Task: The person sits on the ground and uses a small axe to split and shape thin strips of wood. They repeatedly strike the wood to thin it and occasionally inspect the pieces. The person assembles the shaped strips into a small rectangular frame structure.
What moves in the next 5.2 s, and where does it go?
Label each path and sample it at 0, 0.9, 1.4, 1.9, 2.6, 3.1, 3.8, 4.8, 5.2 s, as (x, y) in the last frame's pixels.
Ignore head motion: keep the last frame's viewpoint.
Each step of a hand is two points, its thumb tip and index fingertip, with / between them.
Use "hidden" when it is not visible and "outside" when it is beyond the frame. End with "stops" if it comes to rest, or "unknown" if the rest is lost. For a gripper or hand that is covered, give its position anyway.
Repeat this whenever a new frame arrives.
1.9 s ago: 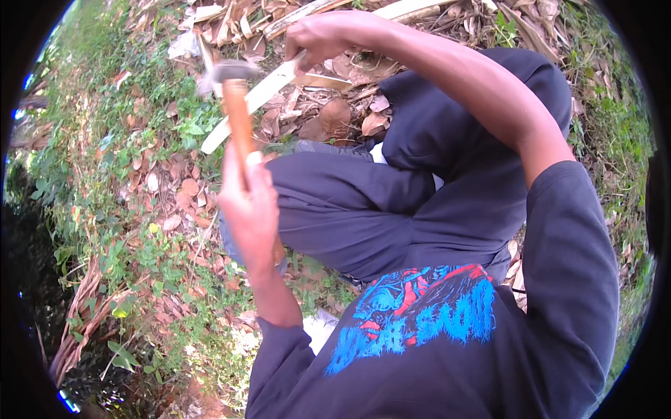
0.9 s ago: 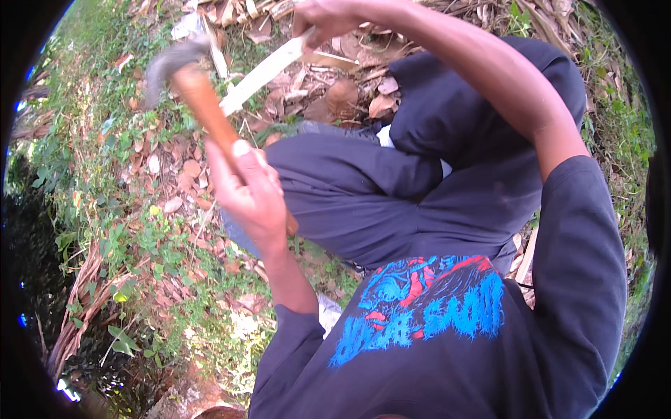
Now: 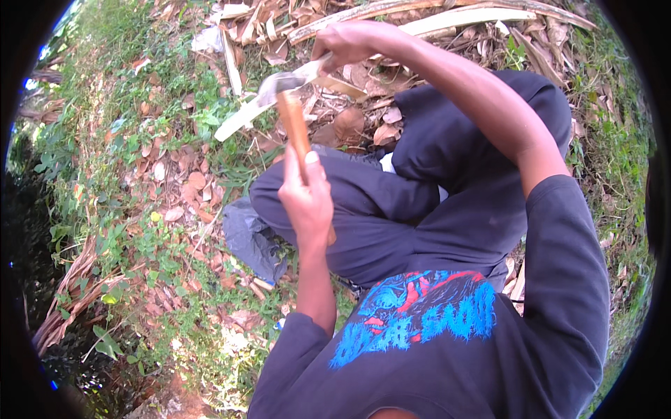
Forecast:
claw hammer with wooden handle: (299, 138) (287, 127) (309, 120) (309, 120) (313, 118) (290, 74) (284, 91) stops
rectangular frame of pale wood strips: (312, 75) outside hidden hidden hidden hidden hidden outside outside
left hand: (307, 155)/(294, 139) (275, 136)/(282, 135) (297, 126)/(303, 126) (301, 126)/(304, 124) (301, 129)/(310, 126) (286, 88)/(269, 88) outside (314, 41)/(305, 8) (280, 94)/(248, 72)
right hand: (325, 76)/(321, 68) outside unknown

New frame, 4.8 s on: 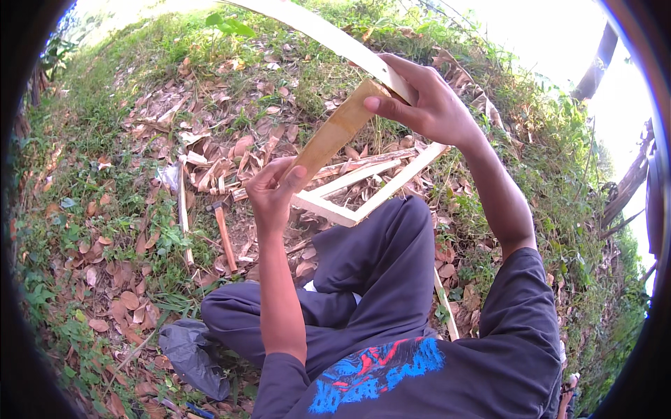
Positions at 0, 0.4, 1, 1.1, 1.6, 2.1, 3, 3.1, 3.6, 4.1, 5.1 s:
rectangular frame of pale wood strips: (356, 141) (355, 144) (416, 142) (430, 149) (415, 186) (401, 192) (393, 180) (392, 176) (399, 163) (403, 164) (398, 173)
left hand: (302, 171)/(295, 159) (296, 182)/(286, 172) (386, 191)/(376, 177) (414, 198)/(400, 177) (451, 214)/(440, 202) (429, 219)/(422, 206) (410, 221)/(401, 200) (405, 226)/(395, 202) (400, 246)/(390, 216) (395, 260)/(390, 229) (390, 252)/(388, 227)
right hand: (366, 105)/(371, 77) (416, 88)/(379, 87) (512, 98)/(462, 92) (515, 106)/(469, 102) (457, 138)/(426, 135) (444, 154)/(439, 141) (431, 130)/(428, 117) (431, 127)/(427, 113) (439, 131)/(438, 113) (466, 147)/(454, 125) (471, 159)/(447, 135)

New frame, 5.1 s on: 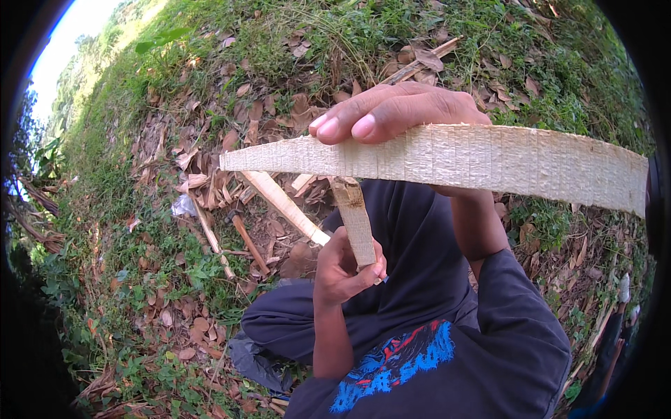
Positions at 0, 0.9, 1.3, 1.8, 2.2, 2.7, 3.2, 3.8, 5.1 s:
claw hammer with wooden handle: (250, 244) (250, 244) (250, 244) (250, 244) (250, 244) (251, 230) (220, 251) (245, 263) (262, 271)
rectangular frame of pale wood strips: (330, 194) (278, 193) (271, 197) (259, 201) (264, 203) (263, 203) (266, 206) (268, 210) (271, 181)
left hand: (380, 266)/(369, 237) (312, 197)/(309, 190) (285, 205)/(283, 198) (300, 198)/(290, 191) (262, 229)/(256, 229) (269, 243)/(254, 241) (230, 263)/(242, 265) (259, 280)/(267, 284) (278, 271)/(286, 275)
right hand: (440, 174)/(352, 138) (280, 168)/(263, 148) (277, 260)/(277, 244) (270, 200)/(256, 187) (281, 189)/(272, 172) (285, 187)/(287, 170) (274, 187)/(293, 174) (271, 192)/(291, 180) (294, 156)/(305, 144)

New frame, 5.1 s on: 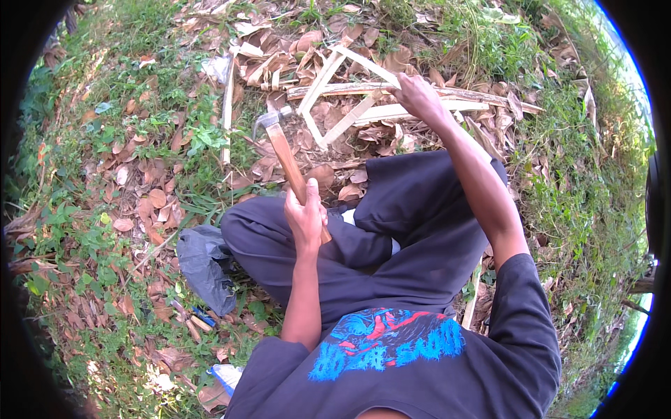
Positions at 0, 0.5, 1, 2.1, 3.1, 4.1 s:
claw hammer with wooden handle: (290, 170) (279, 140) (279, 139) (299, 126) (273, 78) (326, 95)
rectangular frame of pale wood strips: (348, 94) (362, 127) (362, 125) (355, 105) (303, 57) (288, 75)
left hand: (311, 178)/(312, 188) (311, 135)/(293, 137) (313, 144)/(289, 145) (324, 144)/(309, 156) (287, 97)/(279, 96) (325, 118)/(319, 122)
right hand: (388, 89)/(402, 87) (369, 127)/(379, 142) (370, 127)/(383, 128) (397, 110)/(408, 104) (365, 102)/(381, 101) (373, 94)/(371, 95)

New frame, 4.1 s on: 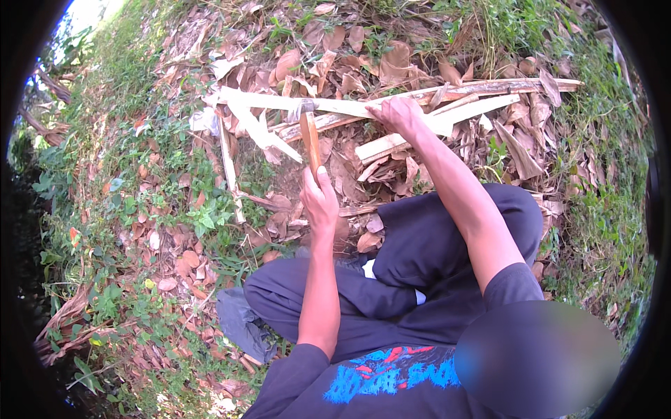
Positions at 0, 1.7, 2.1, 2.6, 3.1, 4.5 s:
claw hammer with wooden handle: (311, 147) (321, 138) (312, 138) (324, 142) (321, 132) (307, 129)
rectangular frame of pale wood strips: (275, 115) (280, 111) (280, 112) (283, 110) (287, 106) (283, 101)
left hand: (321, 169)/(319, 170) (331, 155)/(329, 157) (323, 152)/(320, 152) (326, 154)/(322, 155) (332, 153)/(327, 149) (320, 151)/(316, 146)
right hand: (377, 109)/(376, 109) (386, 110)/(407, 119) (393, 111)/(393, 104) (394, 109)/(387, 103) (392, 110)/(389, 107) (391, 113)/(383, 105)

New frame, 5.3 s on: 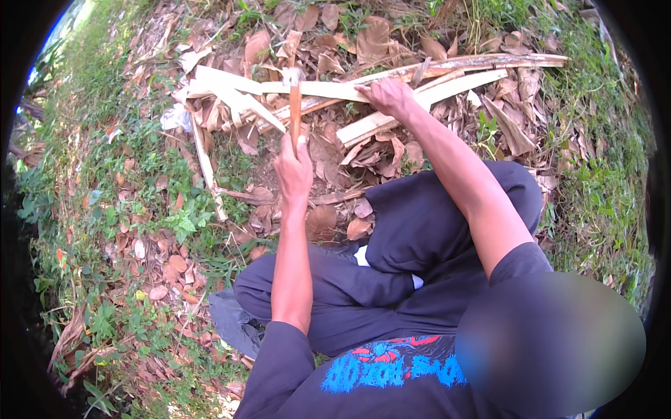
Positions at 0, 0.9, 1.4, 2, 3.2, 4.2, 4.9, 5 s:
claw hammer with wooden handle: (295, 118) (265, 175) (251, 192) (270, 204) (269, 216) stops
rectangular frame of pale wood strips: (257, 94) (244, 101) (256, 138) (212, 148) (263, 121) (280, 138) stops
left hand: (302, 140)/(294, 133) (275, 193)/(278, 191) (253, 202)/(263, 194) (257, 202)/(261, 206) (308, 117)/(288, 97) (317, 131)/(312, 109) (321, 126)/(312, 106) (322, 127)/(312, 107)
right hand: (358, 90)/(377, 94) (360, 97)/(372, 83) (377, 93)/(387, 80) (359, 103)/(373, 79) (404, 102)/(413, 85) (319, 121)/(345, 105) (319, 116)/(330, 99) (320, 115)/(330, 100)

